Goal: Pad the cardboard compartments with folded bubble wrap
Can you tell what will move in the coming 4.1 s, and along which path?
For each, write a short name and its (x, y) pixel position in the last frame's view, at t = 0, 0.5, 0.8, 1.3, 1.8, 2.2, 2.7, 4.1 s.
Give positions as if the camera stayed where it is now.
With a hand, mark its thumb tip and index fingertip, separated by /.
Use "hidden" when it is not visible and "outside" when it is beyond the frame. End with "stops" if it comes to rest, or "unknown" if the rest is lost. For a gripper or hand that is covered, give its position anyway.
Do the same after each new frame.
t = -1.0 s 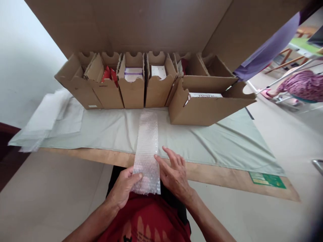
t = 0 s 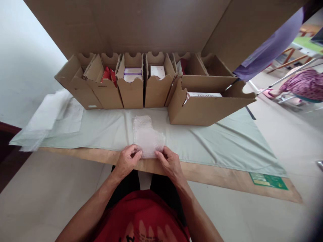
bubble wrap sheet: (149, 138) (145, 135) (145, 134) (145, 135) (145, 135) (143, 134) (142, 145) (290, 81)
left hand: (141, 152)/(141, 151) (139, 149)/(138, 138) (145, 156)/(149, 148) (141, 157)/(147, 146) (139, 142)/(138, 144) (138, 139)/(137, 131) (136, 154)/(137, 145) (154, 150)/(155, 146)
right hand: (156, 151)/(156, 155) (154, 145)/(157, 135) (155, 145)/(158, 136) (156, 152)/(148, 150) (151, 144)/(151, 137) (150, 149)/(145, 142) (149, 146)/(145, 144) (295, 82)/(301, 78)

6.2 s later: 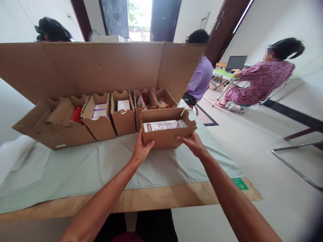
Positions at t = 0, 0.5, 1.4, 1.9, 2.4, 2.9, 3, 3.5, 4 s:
cardboard compartment with white Super Meal pack: (167, 130) (130, 131) (175, 159) (196, 152) (193, 117) (189, 114) (187, 112) (185, 106) (178, 102)
cardboard compartment with red and clear snack bag: (164, 99) (164, 99) (164, 99) (164, 99) (164, 99) (164, 99) (164, 99) (164, 99) (165, 111)
right hand: (177, 136)/(177, 129) (150, 148)/(154, 134) (193, 160)/(189, 145) unknown

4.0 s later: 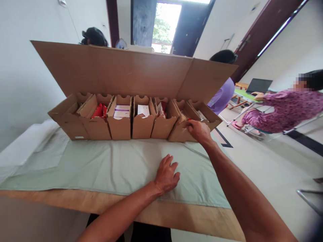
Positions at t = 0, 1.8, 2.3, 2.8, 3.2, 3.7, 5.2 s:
cardboard compartment with red and clear snack bag: (185, 122) hidden (172, 138) stops
bubble wrap sheet: hidden hidden (23, 146) (133, 170) (142, 180) (151, 177) (137, 191)
left hand: (177, 173)/(178, 165) (98, 158)/(97, 149) (6, 154)/(11, 151) (129, 204)/(128, 196) (121, 197)/(127, 192) (124, 194)/(128, 191) (101, 236)/(116, 206)

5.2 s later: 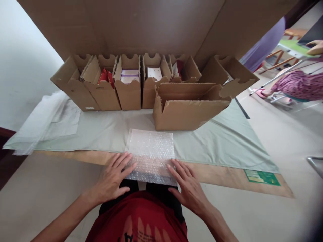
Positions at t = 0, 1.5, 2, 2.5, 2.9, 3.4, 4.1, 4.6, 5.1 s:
bubble wrap sheet: (150, 156) (153, 149) (153, 149) (153, 152) (153, 154) (151, 152) (154, 152) (156, 150) (155, 148)

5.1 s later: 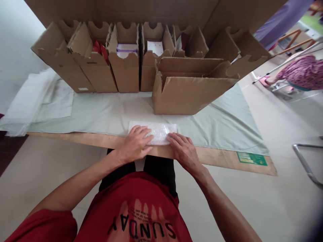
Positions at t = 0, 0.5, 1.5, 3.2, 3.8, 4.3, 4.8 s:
cardboard compartment with red and clear snack bag: (192, 87) (192, 87) (192, 87) (192, 87) (195, 81) (195, 82) (194, 93)
bubble wrap sheet: (153, 133) (152, 129) (145, 125) (215, 33) (169, 83) (173, 75) (173, 75)
left hand: (149, 143)/(152, 137) (137, 127)/(147, 127) (136, 131)/(135, 121) (169, 92)/(178, 90) (167, 96)/(176, 94) (164, 96)/(152, 75) (158, 99)/(151, 82)
right hand: (174, 143)/(166, 139) (157, 149)/(153, 150) (151, 134)/(153, 123) (236, 45)/(240, 26) (172, 84)/(167, 87) (251, 78)/(256, 69) (220, 93)/(217, 85)

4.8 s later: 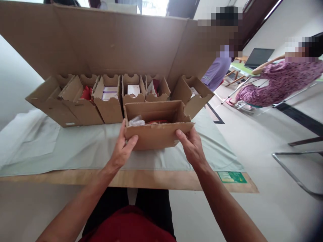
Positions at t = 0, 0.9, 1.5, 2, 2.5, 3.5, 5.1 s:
cardboard compartment with red and clear snack bag: (158, 126) (144, 133) (180, 147) (181, 128) (174, 118) (176, 102) hidden
left hand: (130, 133)/(125, 118) (110, 142)/(108, 122) (149, 175)/(144, 153) (166, 147)/(160, 138) (163, 139)/(157, 127) (165, 134)/(160, 119) (11, 148)/(8, 145)
right hand: (175, 126)/(175, 118) (171, 136)/(171, 122) (202, 131)/(197, 124) (201, 119)/(194, 114) (190, 115)/(183, 109) (181, 117)/(181, 118) (77, 163)/(65, 175)

